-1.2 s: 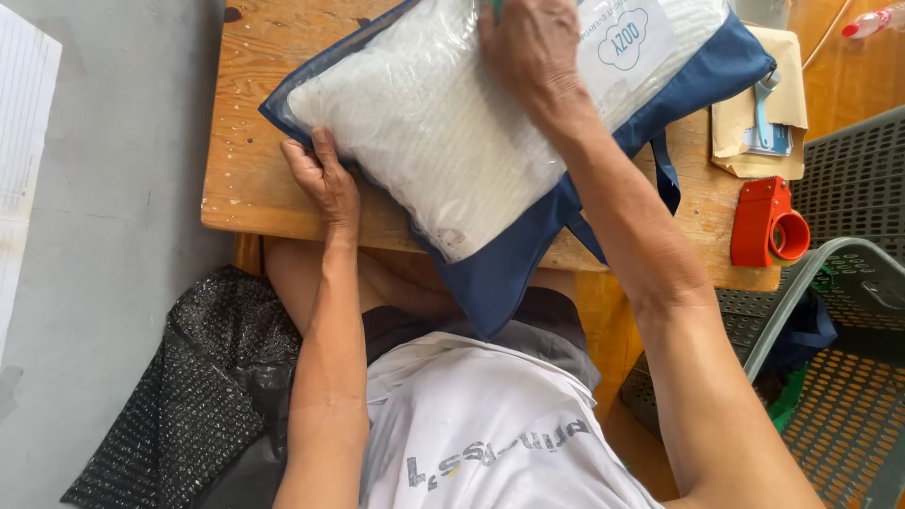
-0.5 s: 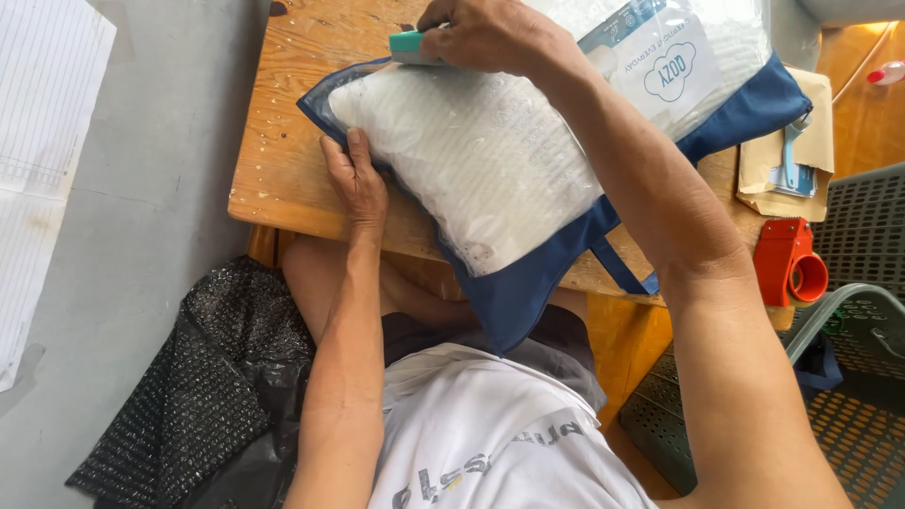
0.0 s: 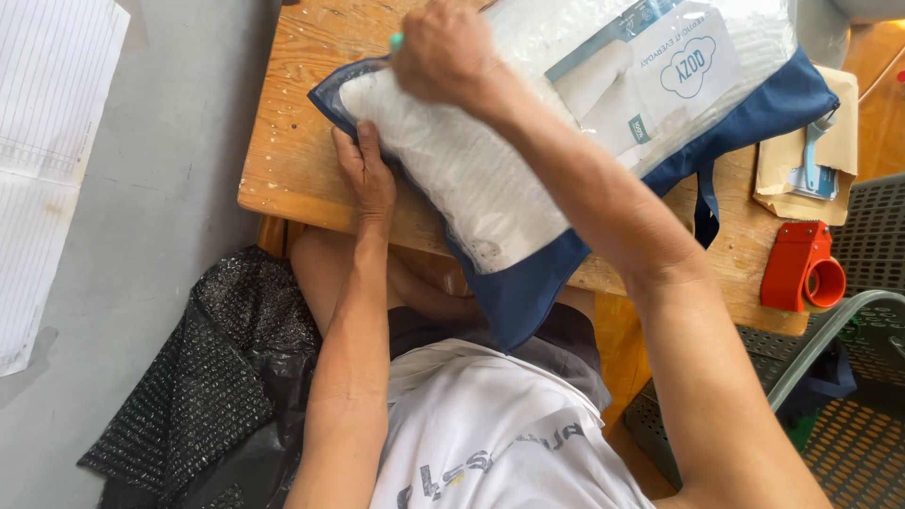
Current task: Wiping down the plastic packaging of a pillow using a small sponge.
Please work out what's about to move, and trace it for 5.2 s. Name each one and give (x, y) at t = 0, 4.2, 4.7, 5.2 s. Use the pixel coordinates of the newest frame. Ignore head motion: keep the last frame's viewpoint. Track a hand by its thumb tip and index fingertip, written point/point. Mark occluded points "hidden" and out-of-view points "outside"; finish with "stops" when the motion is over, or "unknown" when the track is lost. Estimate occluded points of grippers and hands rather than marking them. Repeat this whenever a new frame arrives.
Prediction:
small teal scrubbing sponge brush: hidden (517, 30) (423, 158) (442, 204)
left hand: (359, 124)/(364, 143) (361, 123)/(367, 127) (357, 121)/(361, 115) (360, 123)/(364, 123)

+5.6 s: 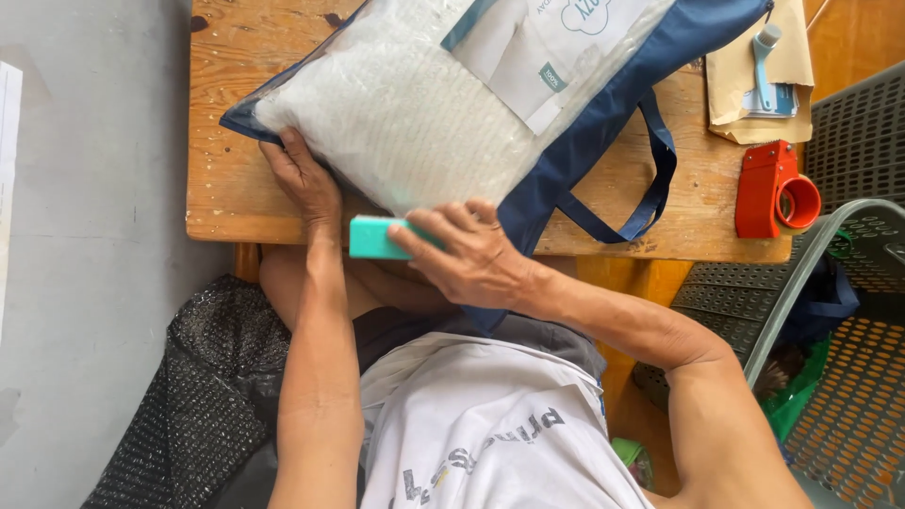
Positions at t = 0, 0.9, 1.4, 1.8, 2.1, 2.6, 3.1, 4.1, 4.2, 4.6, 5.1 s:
white pillow in clear and navy plastic bag: (484, 85) (480, 88) (474, 88) (483, 92) (476, 91) (504, 90) (483, 87) (460, 83) (459, 85) (455, 99) (464, 119)
small teal scrubbing sponge brush: (389, 238) (499, 147) (452, 248) (643, 75) (464, 257) (535, 203) (531, 189) (410, 201) (372, 165) (474, 264) (463, 252)
left hand: (283, 134)/(289, 129) (285, 132)/(264, 111) (281, 126)/(264, 107) (286, 144)/(300, 139) (387, 184)/(336, 170) (510, 156)/(477, 77) (413, 188)/(336, 163) (371, 164)/(377, 165) (372, 175)/(375, 153) (369, 164)/(379, 172) (373, 164)/(383, 175)
right hand: (416, 240)/(400, 216) (512, 187)/(516, 149) (470, 263)/(461, 230) (630, 93)/(661, 59) (484, 273)/(476, 245) (537, 223)/(554, 192) (532, 212)/(551, 175) (445, 217)/(416, 188) (395, 175)/(371, 153) (492, 284)/(463, 258) (486, 264)/(456, 235)

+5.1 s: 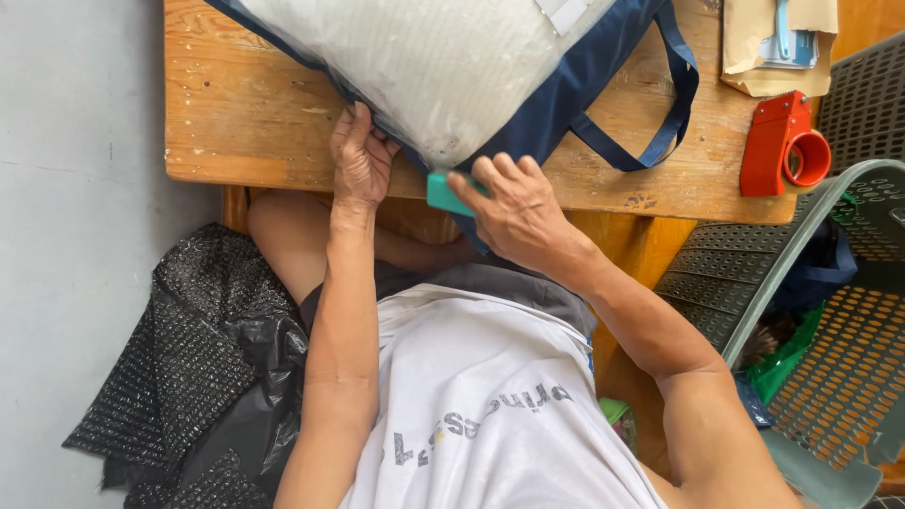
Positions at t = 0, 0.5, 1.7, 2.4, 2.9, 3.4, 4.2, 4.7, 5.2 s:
white pillow in clear and navy plastic bag: (460, 45) (455, 40) (476, 46) (476, 45) (498, 37) (507, 32) (511, 29) (502, 19) (502, 17)
small teal scrubbing sponge brush: (455, 194) (396, 127) (593, 123) (545, 121) (665, 69) (468, 134) (649, 95) (661, 81) (688, 70)
left hand: (361, 93)/(372, 107) (391, 130)/(390, 138) (472, 175)/(466, 188) (400, 142)/(402, 165) (477, 163)/(481, 168) (462, 188)/(432, 157) (457, 170)/(447, 147) (488, 161)/(482, 147) (488, 166)/(488, 150)
right hand: (480, 208)/(448, 175) (416, 156)/(384, 114) (593, 156)/(620, 93) (529, 146)/(550, 95) (645, 91)/(698, 58) (469, 153)/(459, 129) (608, 110)/(668, 84) (628, 98)/(686, 60) (661, 85)/(727, 56)

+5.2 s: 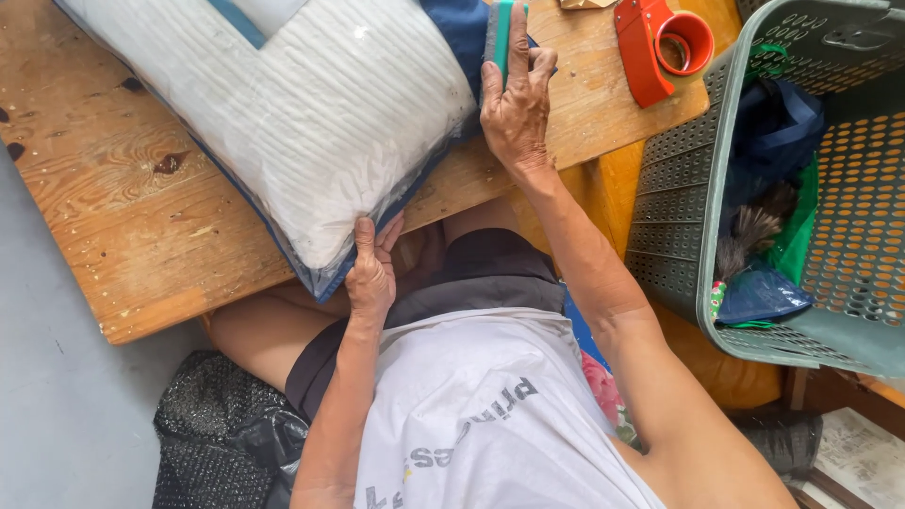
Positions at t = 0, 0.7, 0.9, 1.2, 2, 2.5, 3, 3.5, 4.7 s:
white pillow in clear and navy plastic bag: (304, 85) (310, 92) (313, 92) (318, 98) (322, 104) (317, 98) (318, 107) (317, 119) (334, 110)
small teal scrubbing sponge brush: (503, 38) (419, 176) (462, 124) (406, 186) (407, 171) (377, 201) (303, 266) (356, 198) (363, 230)
left hand: (363, 219)/(368, 197) (390, 210)/(400, 201) (392, 210)/(402, 209) (389, 214)/(394, 210) (389, 214)/(392, 193) (374, 245)/(376, 227) (229, 298)/(283, 231) (295, 259)/(296, 240) (307, 253)/(328, 233)
right hand: (492, 61)/(525, 12) (417, 192)/(424, 150) (443, 154)/(463, 113) (417, 194)/(404, 166) (414, 193)/(399, 150) (391, 217)/(364, 176) (327, 276)/(296, 252) (369, 213)/(360, 181) (385, 237)/(367, 211)

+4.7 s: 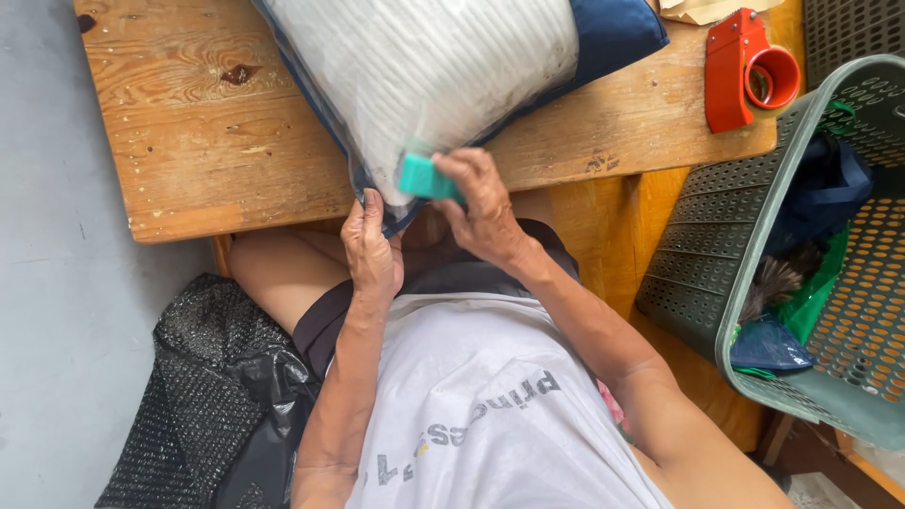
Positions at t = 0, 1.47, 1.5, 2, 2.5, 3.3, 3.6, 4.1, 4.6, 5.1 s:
white pillow in clear and navy plastic bag: (431, 51) (444, 41) (444, 42) (442, 51) (444, 58) (438, 69) (440, 63) (437, 69) (427, 60) (417, 29)
small teal scrubbing sponge brush: (430, 178) (356, 79) (353, 114) (360, 141) (403, 243) (438, 87) (401, 230) (405, 182) (402, 188) (366, 183)
left hand: (367, 188)/(388, 176) (331, 137)/(339, 146) (331, 138)/(340, 147) (352, 162)/(362, 175) (351, 173)/(364, 186) (370, 189)/(365, 210) (367, 190)/(374, 194) (383, 197)/(379, 188) (384, 202)/(378, 195) (362, 184)/(350, 178)
right hand: (447, 192)/(442, 159) (382, 99)/(358, 63) (383, 128)/(357, 97) (377, 180)/(357, 131) (417, 261)/(395, 219) (448, 118)/(458, 64) (412, 246)/(398, 208) (415, 199)/(420, 165) (418, 202)/(420, 166) (388, 192)/(358, 174)

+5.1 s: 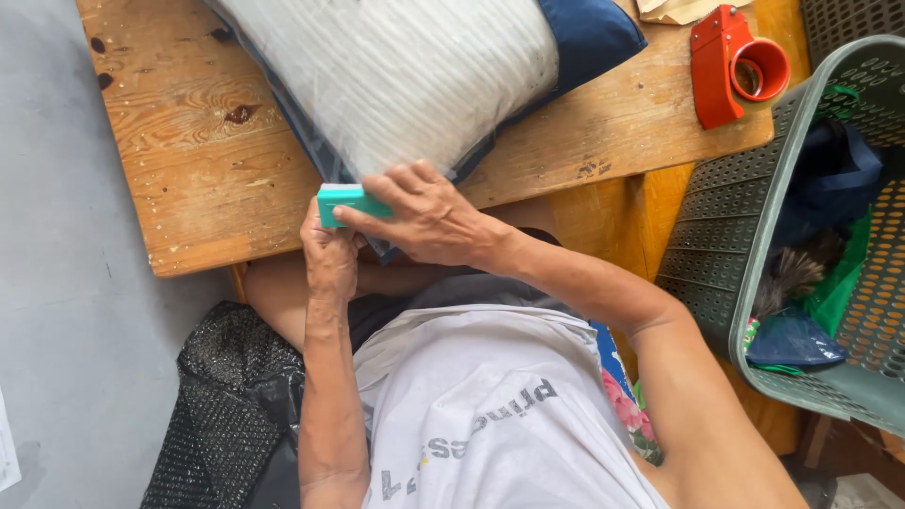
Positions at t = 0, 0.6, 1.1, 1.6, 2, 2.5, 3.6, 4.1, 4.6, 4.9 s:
white pillow in clear and navy plastic bag: (396, 57) (387, 40) (364, 51) (332, 68) (336, 74) (326, 78) (332, 81) (332, 70) (336, 71) (318, 57)
small teal scrubbing sponge brush: (353, 205) (573, 14) (498, 98) outside (312, 131) (535, 21) (476, 104) (594, 95) (639, 101) (637, 136)
left hand: (354, 206)/(344, 201) (411, 228)/(403, 233) (369, 167)/(356, 176) (412, 176)/(423, 182) (363, 194)/(371, 205) (365, 194)/(368, 229) (380, 189)/(393, 206) (382, 188)/(384, 222) (374, 187)/(381, 223) (331, 181)/(331, 195)
right hand: (376, 212)/(345, 197) (560, 40)/outside (501, 124)/(523, 79) (548, 11)/outside (331, 158)/(289, 128) (507, 49)/outside (463, 130)/(471, 97) (558, 112)/(615, 83) (611, 108)/(666, 85) (635, 138)/(680, 112)

